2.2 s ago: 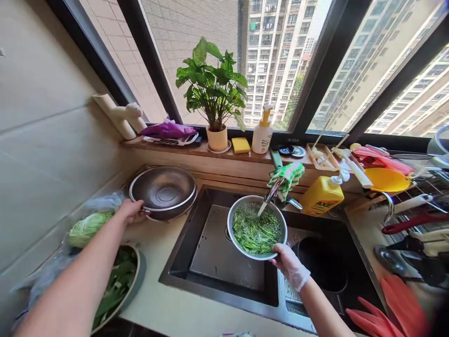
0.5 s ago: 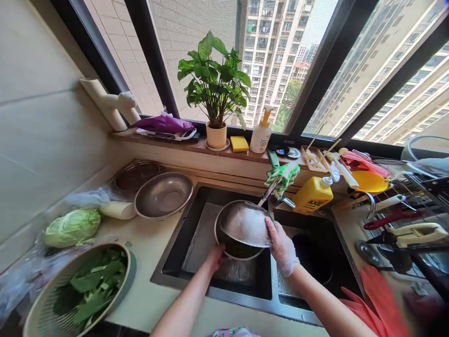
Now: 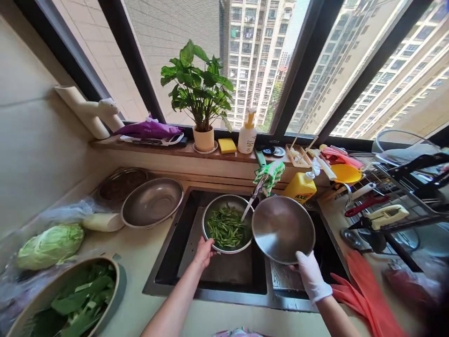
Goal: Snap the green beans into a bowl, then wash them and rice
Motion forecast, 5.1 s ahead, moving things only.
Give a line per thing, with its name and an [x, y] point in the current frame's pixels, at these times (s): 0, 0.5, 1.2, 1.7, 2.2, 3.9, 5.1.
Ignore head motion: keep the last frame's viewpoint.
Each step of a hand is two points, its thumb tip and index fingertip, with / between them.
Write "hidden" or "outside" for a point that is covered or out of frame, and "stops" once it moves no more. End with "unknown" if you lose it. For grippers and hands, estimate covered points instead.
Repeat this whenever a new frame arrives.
steel mixing bowl: [283, 229] [233, 209] [230, 207] [226, 226] [288, 236] hidden hidden
steel colander: [227, 224] [196, 237] [221, 243] [227, 251] [228, 222] [256, 223] [258, 225]
snapped green beans: [226, 227] [196, 239] [219, 246] [227, 255] [225, 225] [249, 228] [251, 229]
left hand: [214, 242]/[212, 236] [181, 257]/[179, 253] [208, 253]/[205, 246] [214, 255]/[209, 245] [212, 239]/[211, 231] [239, 235]/[239, 230] [241, 234]/[240, 228]
right hand: [295, 252]/[294, 244] [246, 216]/[247, 217] [239, 223]/[240, 221] [253, 225]/[246, 209] [306, 258]/[318, 241] [251, 216]/[246, 207] [250, 206]/[246, 207]

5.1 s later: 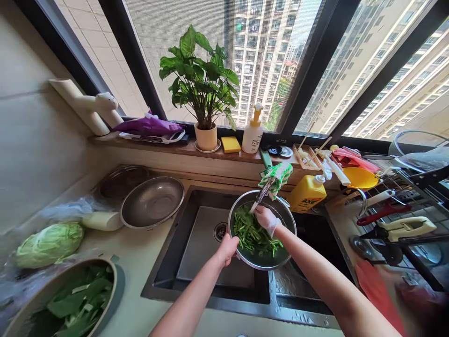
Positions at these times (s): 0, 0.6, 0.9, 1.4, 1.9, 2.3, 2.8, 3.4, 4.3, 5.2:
steel colander: [262, 229] [260, 230] [258, 228] [257, 228] [261, 229] [253, 229] [235, 229] [234, 236] stops
snapped green beans: [254, 233] [253, 237] [249, 234] [250, 232] [250, 237] [251, 234] [229, 229] [227, 237] [234, 224] [226, 239]
left hand: [243, 239]/[242, 232] [241, 244]/[241, 237] [241, 245]/[241, 243] [241, 247]/[240, 244] [242, 247]/[243, 240] [235, 249]/[233, 245] [227, 246]/[225, 242] [220, 245]/[215, 242] [218, 241]/[216, 237] [221, 248]/[217, 243]
right hand: [253, 208]/[249, 209] [272, 244]/[260, 219] [253, 220]/[249, 210] [264, 222]/[262, 221] [240, 239]/[236, 216] [251, 220]/[247, 211] [238, 238]/[239, 226] [238, 244]/[233, 233] [230, 241]/[223, 232] [224, 235]/[226, 221]

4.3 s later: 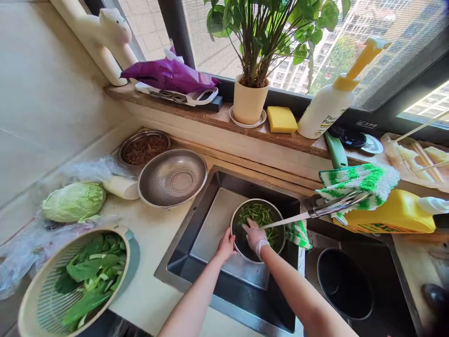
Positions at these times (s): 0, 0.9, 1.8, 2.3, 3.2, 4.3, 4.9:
steel colander: [257, 230] [258, 234] [259, 231] [258, 230] [255, 233] [271, 239] [274, 280]
snapped green beans: [257, 219] [246, 232] [256, 227] [252, 221] [250, 231] [268, 233] [270, 271]
left hand: [238, 235]/[235, 228] [240, 242]/[235, 234] [240, 242]/[235, 233] [240, 242]/[234, 233] [241, 245]/[238, 238] [248, 255]/[248, 248] [249, 300]/[249, 287]
right hand: [250, 237]/[243, 224] [244, 228]/[248, 212] [244, 235]/[241, 222] [257, 234]/[253, 220] [268, 224]/[263, 217] [325, 225]/[334, 210] [310, 250]/[314, 235]

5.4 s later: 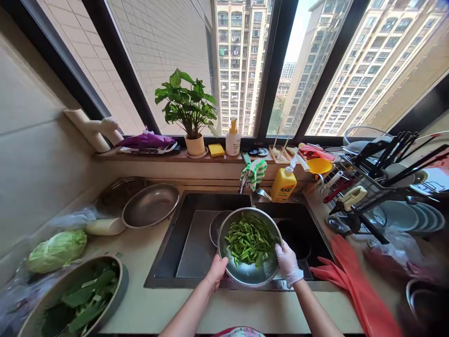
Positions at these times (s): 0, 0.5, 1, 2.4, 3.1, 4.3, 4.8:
steel colander: [250, 247] [259, 252] [259, 252] [266, 254] [269, 257] hidden [253, 242]
snapped green beans: [249, 241] [258, 244] [257, 241] [259, 245] [263, 246] [260, 247] [240, 240]
right hand: [278, 245]/[274, 239] [286, 257]/[281, 253] [287, 260]/[281, 260] [244, 257]/[247, 237] [248, 252]/[249, 247] [245, 240]/[247, 243] [242, 242]/[241, 227]

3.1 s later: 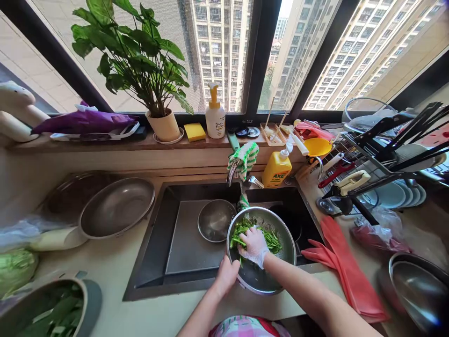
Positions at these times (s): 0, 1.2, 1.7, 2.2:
steel colander: [262, 250] hidden [245, 237] [216, 224]
snapped green beans: [255, 238] [252, 240] [230, 238] [207, 230]
right hand: [239, 246]/[241, 239] [236, 234]/[238, 236] [233, 239]/[230, 222] [218, 232]/[211, 221]

